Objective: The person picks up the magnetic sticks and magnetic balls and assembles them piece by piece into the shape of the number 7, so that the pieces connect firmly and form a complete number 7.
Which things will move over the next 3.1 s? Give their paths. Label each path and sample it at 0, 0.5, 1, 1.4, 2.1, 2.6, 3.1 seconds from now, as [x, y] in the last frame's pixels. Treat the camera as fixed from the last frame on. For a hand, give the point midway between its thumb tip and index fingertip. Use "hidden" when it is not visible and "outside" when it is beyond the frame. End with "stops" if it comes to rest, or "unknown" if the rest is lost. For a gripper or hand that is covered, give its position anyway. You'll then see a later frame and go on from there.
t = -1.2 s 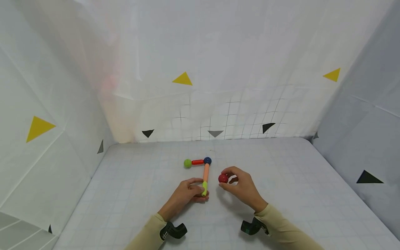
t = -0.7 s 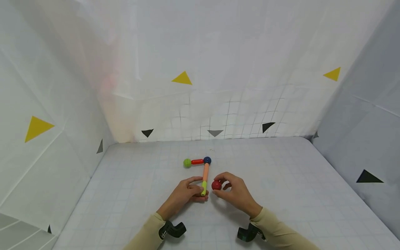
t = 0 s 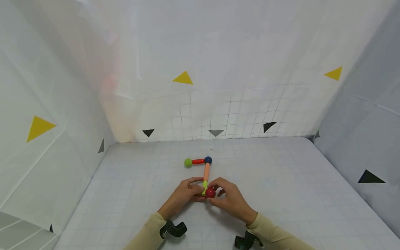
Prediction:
red magnetic ball: [211, 193] [207, 197] [204, 198] [204, 198] stops
right hand: [212, 193] [207, 198] [205, 199] [204, 200] [203, 200] [202, 201] [219, 177]

